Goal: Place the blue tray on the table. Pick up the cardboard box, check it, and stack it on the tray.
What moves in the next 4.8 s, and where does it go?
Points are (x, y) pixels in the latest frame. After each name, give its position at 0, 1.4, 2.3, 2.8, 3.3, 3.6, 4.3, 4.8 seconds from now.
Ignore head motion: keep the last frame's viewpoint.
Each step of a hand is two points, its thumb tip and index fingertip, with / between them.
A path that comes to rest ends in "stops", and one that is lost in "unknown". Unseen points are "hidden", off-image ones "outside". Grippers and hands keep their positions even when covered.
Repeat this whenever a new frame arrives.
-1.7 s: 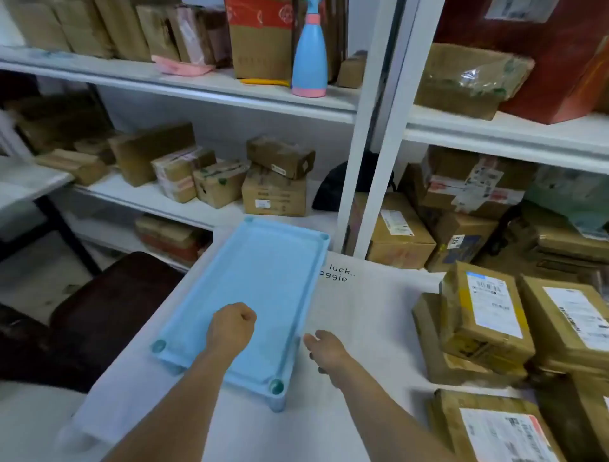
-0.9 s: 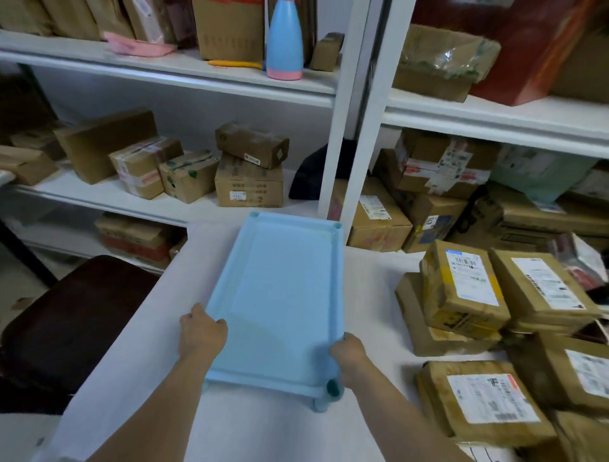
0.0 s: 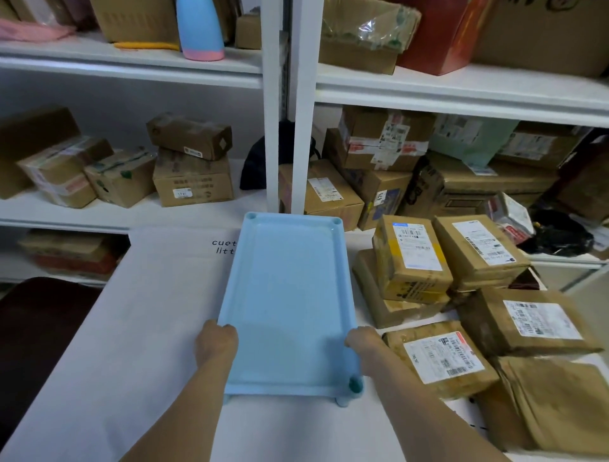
yellow-taped printed cardboard box: (411, 257) (436, 253) (471, 246) (487, 250) (482, 259) (495, 253) (509, 257) (491, 251)
left hand: (223, 330)/(222, 326) (393, 255)/(401, 242) (476, 198)/(485, 203) (430, 210)/(419, 227) (486, 283)/(447, 213) (506, 278)/(466, 197) (493, 236)/(503, 214) (486, 200)/(501, 188)
right hand: (347, 339)/(347, 337) (477, 265)/(464, 238) (509, 243)/(517, 238) (548, 254)/(524, 269) (546, 270)/(511, 274) (558, 271)/(510, 273) (524, 272)/(506, 283) (521, 268)/(495, 282)

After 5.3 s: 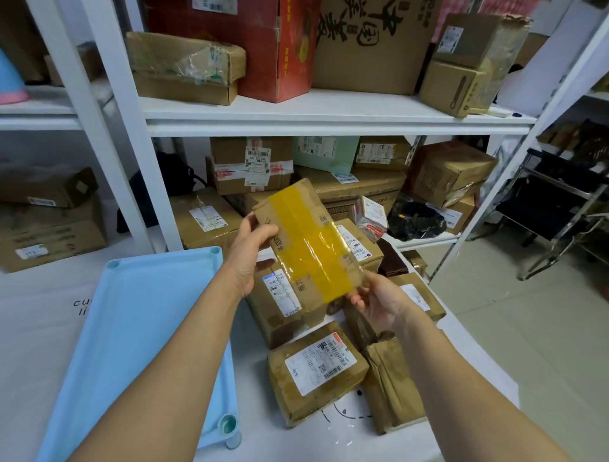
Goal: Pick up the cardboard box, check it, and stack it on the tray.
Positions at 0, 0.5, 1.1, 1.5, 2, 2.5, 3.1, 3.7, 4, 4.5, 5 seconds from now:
yellow-taped printed cardboard box: (308, 245) (309, 258) (313, 256) (316, 241) (310, 258) (291, 247) (312, 260) (296, 260) (266, 267) (180, 282) (151, 284)
left hand: (275, 225)/(272, 212) (255, 241)/(267, 257) (276, 253)/(265, 233) (326, 285)/(273, 212) (319, 279)/(275, 217) (284, 251)/(282, 247) (233, 251)/(244, 247) (239, 260)/(245, 250) (216, 261)/(212, 266) (140, 319)/(123, 294) (112, 310)/(100, 302)
right hand: (351, 272)/(350, 286) (359, 234)/(336, 253) (363, 236)/(340, 258) (349, 220)/(336, 243) (349, 229)/(340, 242) (353, 245)/(339, 279) (340, 271)/(348, 267) (323, 287)/(332, 251) (316, 246)/(309, 250) (222, 267)/(224, 266) (190, 273)/(199, 273)

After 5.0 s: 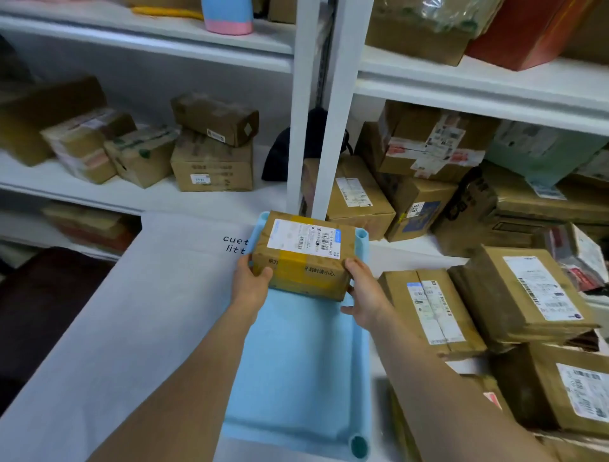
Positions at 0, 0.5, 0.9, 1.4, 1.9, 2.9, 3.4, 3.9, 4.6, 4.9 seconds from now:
yellow-taped printed cardboard box: (304, 254) (302, 243) (300, 239) stops
worn cardboard box with red-marked label: (466, 405) (466, 405) (466, 405) (466, 405) (466, 405) (495, 388) (500, 374) (516, 382) (554, 365) (565, 349)
left hand: (267, 268)/(256, 254) (260, 257)/(254, 255) (259, 253)/(250, 253) (333, 264)/(330, 266) (436, 351)/(426, 358) (431, 321)/(430, 342) (464, 301)/(459, 312) (475, 316)/(470, 303) (512, 300)/(491, 298) (555, 350)/(494, 294)
right hand: (347, 259)/(348, 259) (327, 262)/(339, 254) (322, 256)/(334, 249) (405, 288)/(405, 295) (510, 372)/(503, 372) (543, 359)/(548, 375) (549, 366)/(556, 371) (549, 389)/(546, 396) outside/(555, 378) (608, 373)/(574, 400)

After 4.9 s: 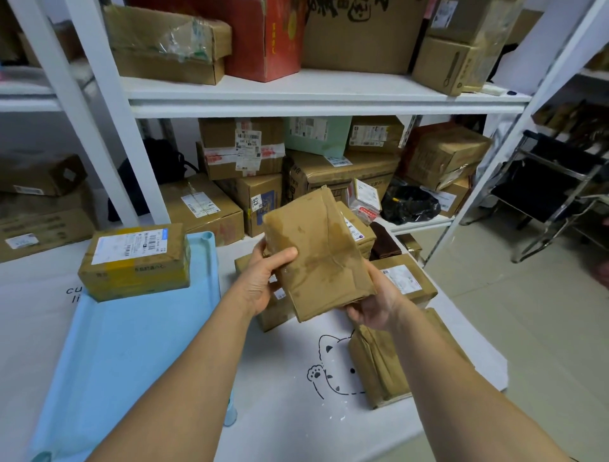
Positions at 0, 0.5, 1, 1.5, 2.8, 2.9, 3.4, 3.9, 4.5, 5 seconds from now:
worn cardboard box with red-marked label: (318, 253) (304, 262) (300, 259) (302, 264) (323, 252) (323, 250) (296, 248) (335, 247) (319, 264) (256, 279)
left hand: (301, 254)/(281, 238) (278, 239)/(282, 263) (273, 244)/(269, 266) (307, 240)/(296, 261) (303, 248)/(307, 244) (303, 250)/(308, 242) (301, 230)/(284, 250) (261, 220)/(275, 231) (258, 242)/(267, 237) (222, 282)/(215, 281)
right hand: (346, 258)/(334, 283) (375, 252)/(345, 273) (354, 246)/(358, 243) (308, 268)/(355, 229) (365, 255)/(317, 280) (364, 253)/(315, 280) (341, 252)/(325, 262) (367, 268)/(343, 270) (362, 254)/(349, 250) (297, 255)/(289, 265)

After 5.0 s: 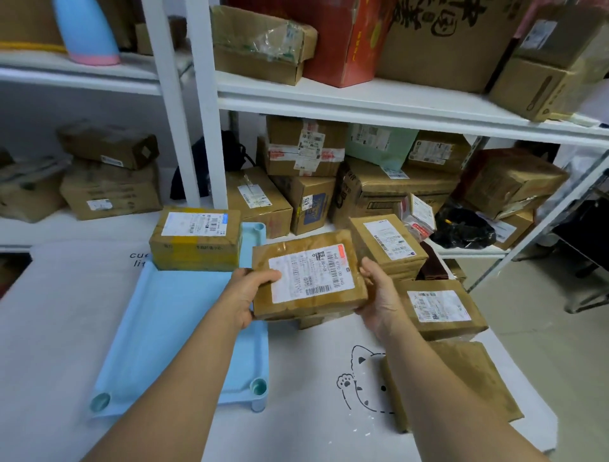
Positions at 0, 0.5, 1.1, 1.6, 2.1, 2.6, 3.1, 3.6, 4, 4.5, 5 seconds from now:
worn cardboard box with red-marked label: (308, 276) (217, 288) (192, 285) (188, 290) (182, 287) stops
plain cardboard box with blue-marked label: (314, 319) (314, 319) (314, 319) (314, 319) (314, 319) (344, 247) (355, 265) (416, 261) (480, 272) (520, 268) outside
left hand: (280, 273)/(271, 271) (181, 283)/(177, 287) (156, 284)/(145, 281) (172, 261)/(164, 252) (300, 273)/(291, 271) (297, 267)/(276, 252) (312, 284)/(293, 278) (314, 256)/(308, 236) (311, 236)/(307, 237) (308, 216)/(310, 225) (344, 240)/(326, 218)
right hand: (355, 260)/(345, 268) (248, 280)/(249, 284) (226, 283)/(217, 287) (265, 273)/(259, 275) (354, 298)/(350, 294) (357, 295)/(362, 293) (362, 307)/(375, 307) (386, 297)/(383, 298) (411, 275)/(405, 285) (413, 270)/(399, 285) (413, 274)/(409, 283)

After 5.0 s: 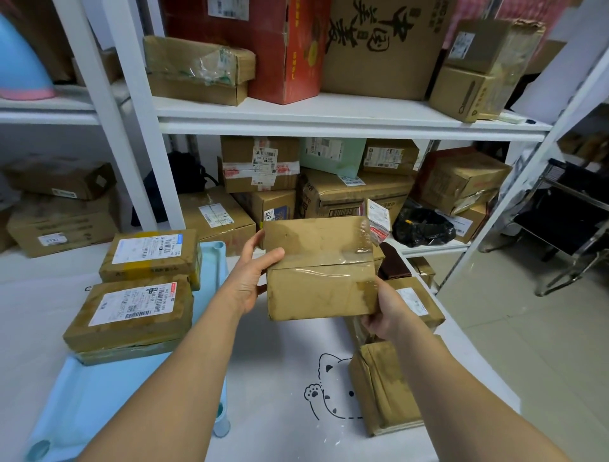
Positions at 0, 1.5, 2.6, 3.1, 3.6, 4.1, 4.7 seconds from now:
plain cardboard box with blue-marked label: (320, 268) (282, 267) (291, 280) (303, 283) (307, 284) (320, 279) (320, 282)
left hand: (284, 250)/(268, 231) (290, 250)/(245, 256) (260, 252)/(276, 262) (262, 245)/(287, 257) (239, 264)/(250, 270) (255, 250)/(268, 267) (296, 263)/(296, 259)
right hand: (358, 276)/(354, 285) (293, 278)/(294, 259) (303, 277)/(314, 257) (296, 280)/(340, 257) (340, 278)/(337, 281) (367, 276)/(352, 281) (362, 293)/(354, 300)

